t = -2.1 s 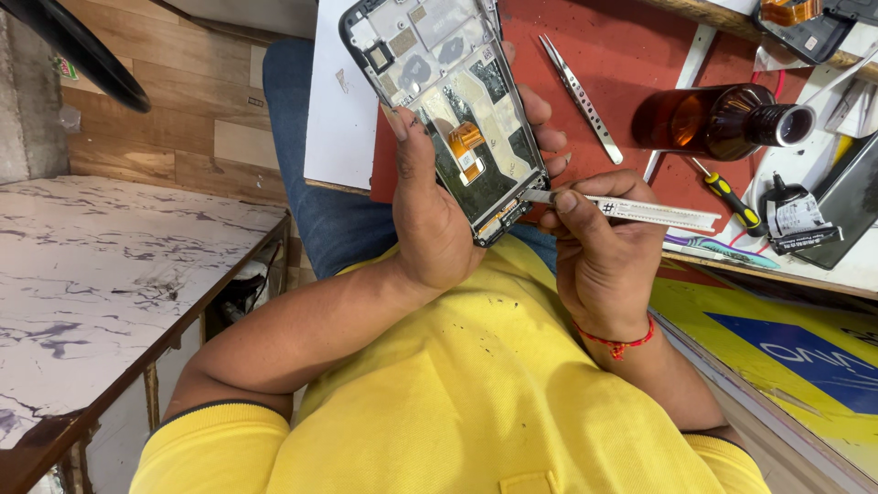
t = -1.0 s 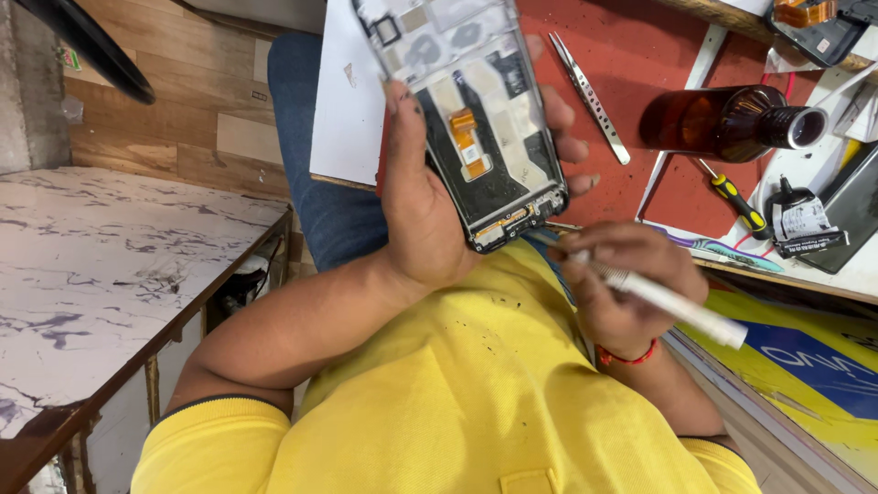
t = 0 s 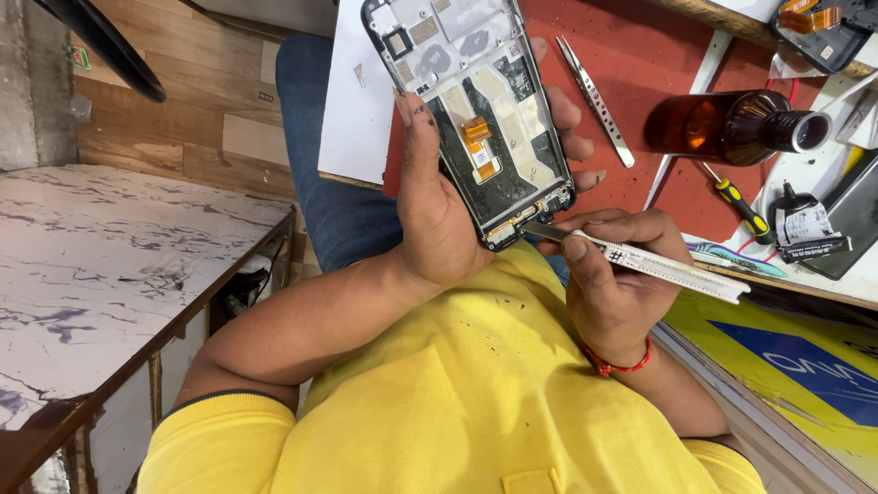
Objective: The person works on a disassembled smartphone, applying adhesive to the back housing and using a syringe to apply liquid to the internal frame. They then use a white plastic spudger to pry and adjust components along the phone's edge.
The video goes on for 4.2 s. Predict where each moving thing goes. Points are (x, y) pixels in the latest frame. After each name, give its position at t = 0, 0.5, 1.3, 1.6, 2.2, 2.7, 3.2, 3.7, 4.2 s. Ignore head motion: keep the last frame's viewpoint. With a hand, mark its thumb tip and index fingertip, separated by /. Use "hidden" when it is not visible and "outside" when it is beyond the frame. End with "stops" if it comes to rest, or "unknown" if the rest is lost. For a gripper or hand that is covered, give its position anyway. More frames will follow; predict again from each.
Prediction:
disassembled smartphone frame: (472, 113) (469, 111) (511, 110) (517, 107) (510, 105) (470, 103) (466, 102) (466, 107) (455, 109)
white utility knife: (639, 261) (632, 261) (672, 304) (646, 329) (648, 351) (638, 280) (616, 266) (607, 258) (646, 314)
left hand: (395, 103)/(521, 79) (398, 108)/(514, 82) (442, 75)/(556, 96) (456, 68)/(566, 99) (438, 75)/(562, 67) (382, 125)/(518, 47) (385, 115)/(521, 46) (394, 129)/(522, 53) (389, 144)/(513, 56)
right hand: (575, 241)/(600, 237) (572, 239)/(599, 231) (573, 267)/(609, 260) (562, 281)/(596, 276) (565, 291)/(607, 294) (571, 256)/(604, 249) (547, 249)/(580, 239) (548, 252)/(575, 236) (564, 279)/(602, 268)

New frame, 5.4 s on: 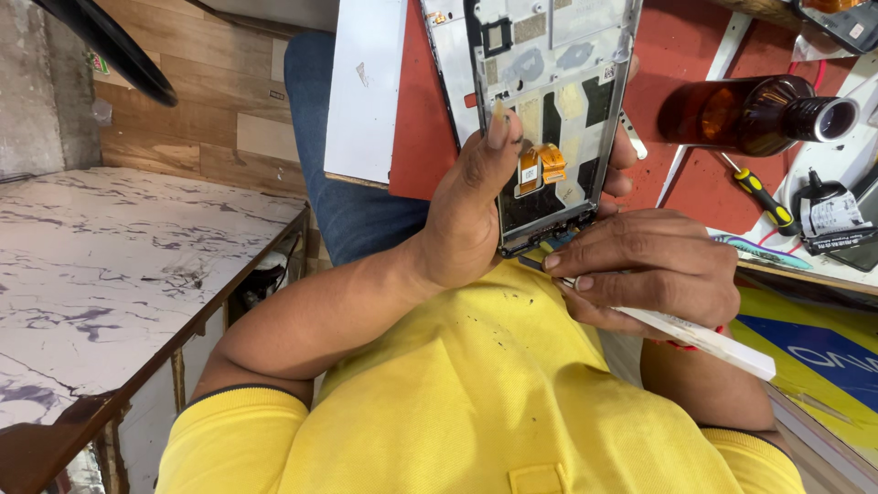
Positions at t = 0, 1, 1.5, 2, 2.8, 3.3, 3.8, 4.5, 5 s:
disassembled smartphone frame: (551, 117) (549, 109) (552, 115) (558, 122) (563, 123) (560, 124) (564, 126) (465, 115) (430, 129)
white utility knife: (656, 320) (629, 364) (628, 366) (645, 335) (649, 331) (645, 335) (650, 341) (656, 265) (656, 272)
left hand: (494, 119)/(589, 126) (487, 87)/(598, 125) (496, 93)/(594, 125) (502, 103)/(595, 130) (507, 97)/(600, 132) (502, 99)/(599, 131) (508, 102)/(598, 137) (375, 135)/(506, 72) (345, 185)/(466, 92)
right hand: (555, 296)/(587, 279) (553, 300)/(569, 296) (549, 301)/(564, 296) (557, 304)/(580, 291) (559, 301)/(588, 287) (555, 306)/(580, 289) (565, 314)/(583, 297) (590, 246)/(617, 241) (583, 241)/(626, 236)

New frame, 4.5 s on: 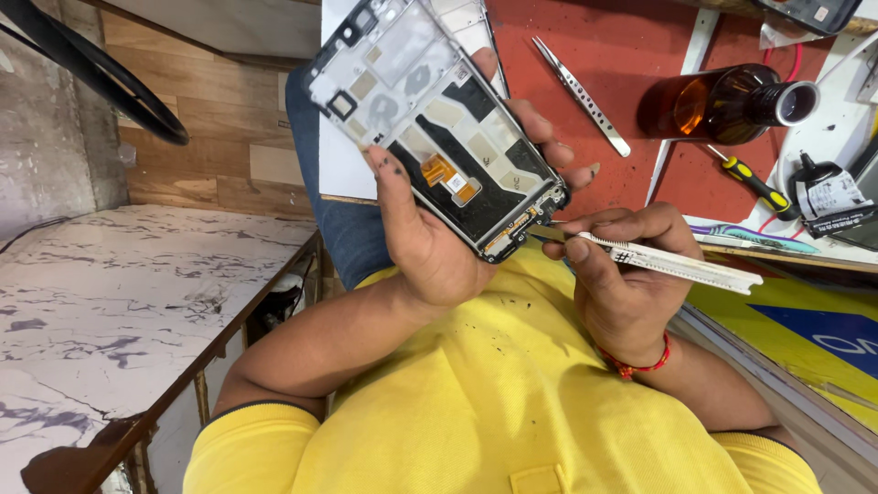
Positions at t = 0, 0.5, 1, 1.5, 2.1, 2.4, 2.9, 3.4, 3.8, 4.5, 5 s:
disassembled smartphone frame: (442, 130) (408, 147) (419, 143) (424, 133) (427, 128) stops
white utility knife: (648, 259) (646, 267) (643, 257) (644, 234) (630, 207) (622, 204) (621, 206) (624, 207) (619, 210) stops
left hand: (357, 157)/(477, 87) (332, 205)/(440, 109) (342, 185)/(450, 102) (349, 173)/(460, 93) (352, 165)/(467, 98) (352, 165)/(468, 95) (354, 168)/(469, 97) (358, 170)/(470, 95) (359, 169)/(472, 94) (363, 168)/(471, 96) (369, 167)/(473, 97)
right hand: (581, 246)/(608, 239) (573, 241)/(614, 233) (565, 234)/(606, 228) (569, 227)/(595, 216) (576, 211)/(586, 196) (574, 209)/(583, 196) (573, 211)/(582, 197) (573, 213)/(582, 199) stops

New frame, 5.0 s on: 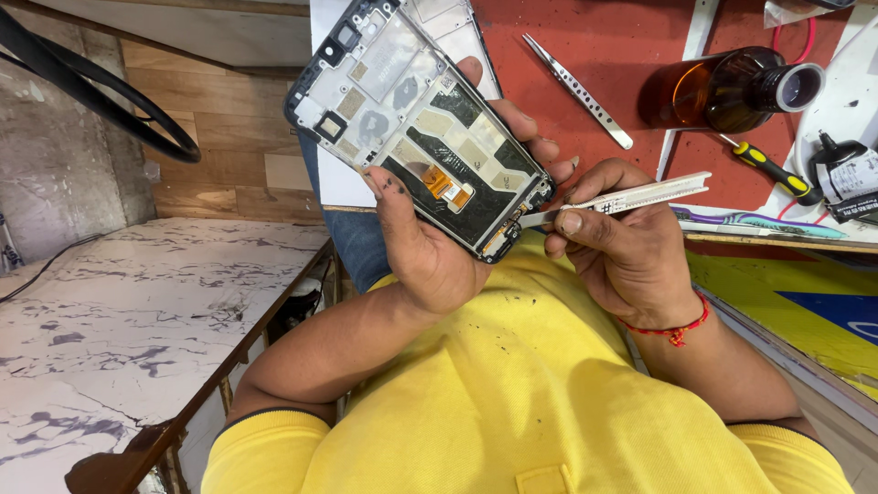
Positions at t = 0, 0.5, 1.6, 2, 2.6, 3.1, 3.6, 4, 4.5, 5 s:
white utility knife: (620, 202) (628, 199) (647, 210) (650, 213) (647, 225) (651, 229) (657, 235) (663, 240) (669, 243) (673, 243)
left hand: (363, 178)/(465, 100) (368, 173)/(470, 96) (387, 185)/(503, 136) (391, 185)/(489, 115) (393, 182)/(474, 96) (387, 182)/(482, 107) (384, 178)/(485, 110) (383, 177)/(475, 94) (386, 177)/(488, 115) (385, 176)/(498, 132)
right hand: (573, 215)/(581, 196) (573, 211)/(583, 194) (542, 224)/(578, 193) (541, 225)/(579, 195) (542, 235)/(577, 209) (547, 240)/(582, 217) (548, 246)/(582, 223) (551, 250)/(587, 227) (555, 255)/(589, 234) (556, 256)/(594, 236)

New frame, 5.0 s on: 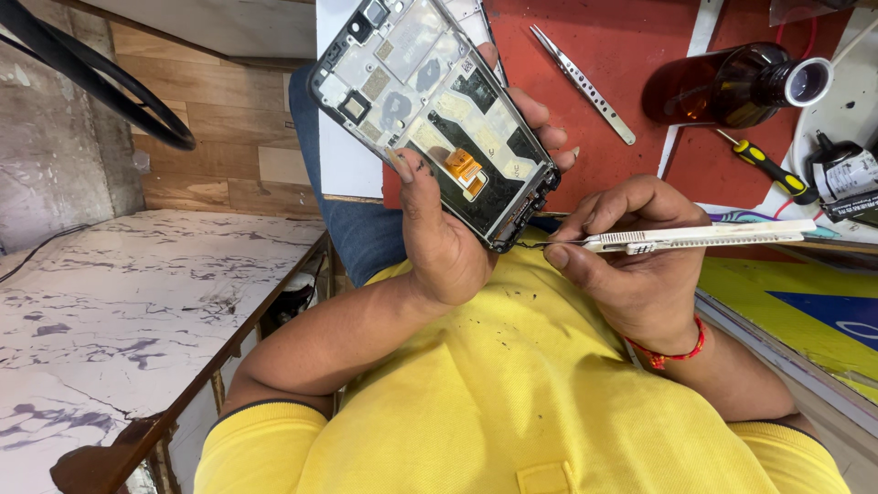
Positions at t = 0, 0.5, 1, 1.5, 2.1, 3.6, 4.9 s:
disassembled smartphone frame: (439, 117) (434, 122) (426, 123) (431, 116) (425, 111) (416, 114) (412, 109)
white utility knife: (675, 237) (671, 252) (673, 264) (671, 235) (661, 229) (626, 219) (612, 249)
left hand: (391, 164)/(504, 123) (369, 178)/(489, 79) (363, 186)/(482, 75) (363, 163)/(471, 83) (353, 147)/(461, 74) (346, 158)/(456, 76) (325, 154)/(439, 65)
right hand: (558, 250)/(596, 230) (553, 265)/(595, 248) (560, 266)/(603, 245) (566, 236)/(608, 222) (577, 235)/(602, 210) (563, 230)/(583, 205) (552, 242)/(587, 225)

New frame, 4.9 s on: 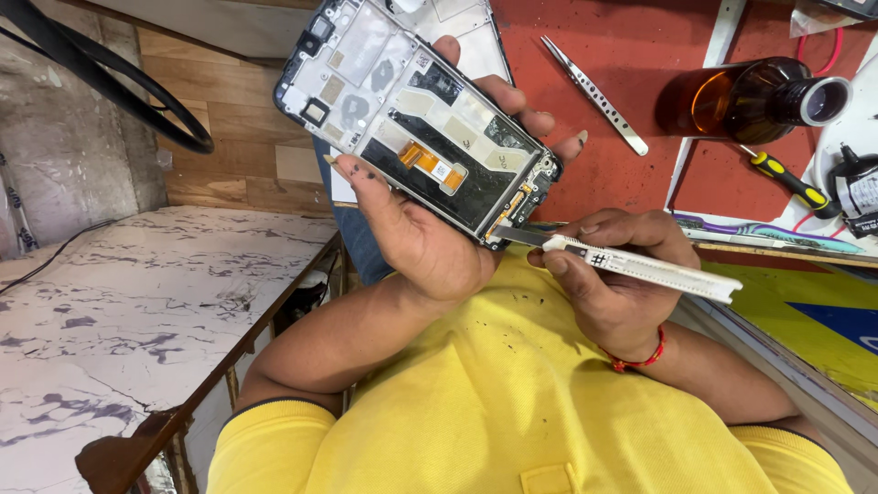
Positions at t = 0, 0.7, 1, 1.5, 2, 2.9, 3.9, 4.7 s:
white utility knife: (620, 262) (608, 270) (604, 266) (588, 248) (595, 241) (593, 233) (595, 225) (607, 225)
left hand: (334, 166)/(447, 78) (337, 172)/(439, 82) (337, 176)/(434, 81) (324, 179)/(427, 82) (332, 175)/(436, 83) (334, 167)/(443, 79) (344, 165)/(450, 81) (359, 168)/(455, 84)
right hand: (560, 253)/(595, 237) (545, 257)/(587, 246) (543, 256)/(579, 242) (550, 258)/(569, 232) (555, 255)/(573, 226) (557, 257)/(569, 225) (563, 244)/(576, 212) (556, 241)/(573, 210)

